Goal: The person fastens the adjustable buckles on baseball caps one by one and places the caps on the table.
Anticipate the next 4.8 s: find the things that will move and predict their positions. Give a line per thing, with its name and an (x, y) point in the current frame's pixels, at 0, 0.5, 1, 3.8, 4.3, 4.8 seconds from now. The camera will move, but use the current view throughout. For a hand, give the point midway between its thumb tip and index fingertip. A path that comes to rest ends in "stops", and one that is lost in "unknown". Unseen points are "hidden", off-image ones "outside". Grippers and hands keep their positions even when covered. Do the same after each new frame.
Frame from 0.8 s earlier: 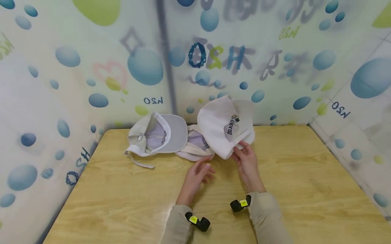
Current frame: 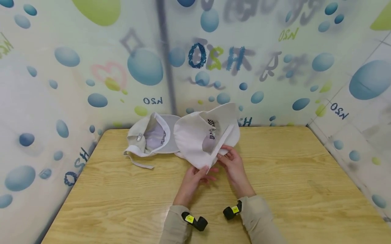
white baseball cap with black lettering: (206, 136) (206, 143) (214, 140) (170, 177) (171, 174) (177, 163)
right hand: (216, 151) (216, 154) (218, 153) (196, 174) (191, 188) (201, 168)

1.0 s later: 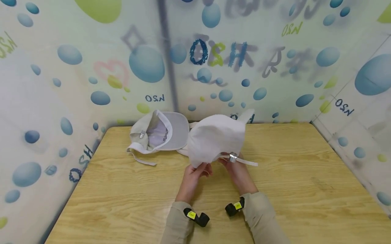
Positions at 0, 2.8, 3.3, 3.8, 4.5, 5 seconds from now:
white baseball cap with black lettering: (216, 138) (172, 174) (173, 171) (179, 160) (190, 154) (194, 151)
right hand: (220, 151) (197, 172) (193, 184) (203, 166) (216, 152) (220, 149)

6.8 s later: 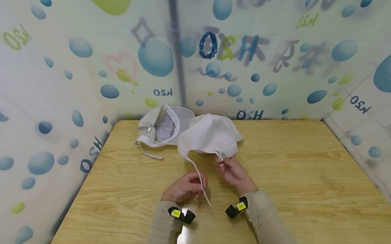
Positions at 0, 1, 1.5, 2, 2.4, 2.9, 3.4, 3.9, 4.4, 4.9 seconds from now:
white baseball cap with black lettering: (208, 137) (204, 139) stops
left hand: (201, 188) (190, 169) (187, 167) (188, 167) (190, 165) (192, 166) (193, 167) (194, 167) (196, 167) (191, 162)
right hand: (218, 156) (212, 160) (209, 162) (208, 162) (207, 162) (206, 161) (204, 162) (203, 163) (203, 164) (206, 161)

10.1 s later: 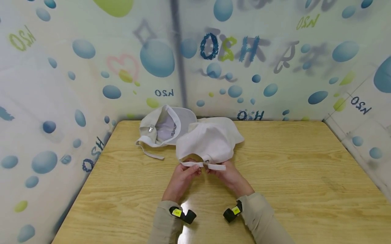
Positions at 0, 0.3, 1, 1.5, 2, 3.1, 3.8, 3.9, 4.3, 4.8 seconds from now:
left hand: (194, 166) (193, 162) (189, 160) (190, 162) (190, 162) (191, 163) (194, 162) (193, 161) (189, 159) (189, 160)

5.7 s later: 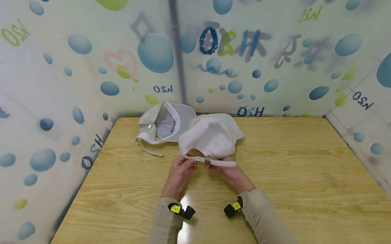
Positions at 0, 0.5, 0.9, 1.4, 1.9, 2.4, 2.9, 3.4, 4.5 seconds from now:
left hand: (190, 159) (191, 160) (192, 162) (198, 163) (195, 162) (194, 162) stops
right hand: (205, 159) (205, 159) (204, 160) (201, 161) (200, 164) (199, 166) (198, 165) (200, 163) (202, 160)

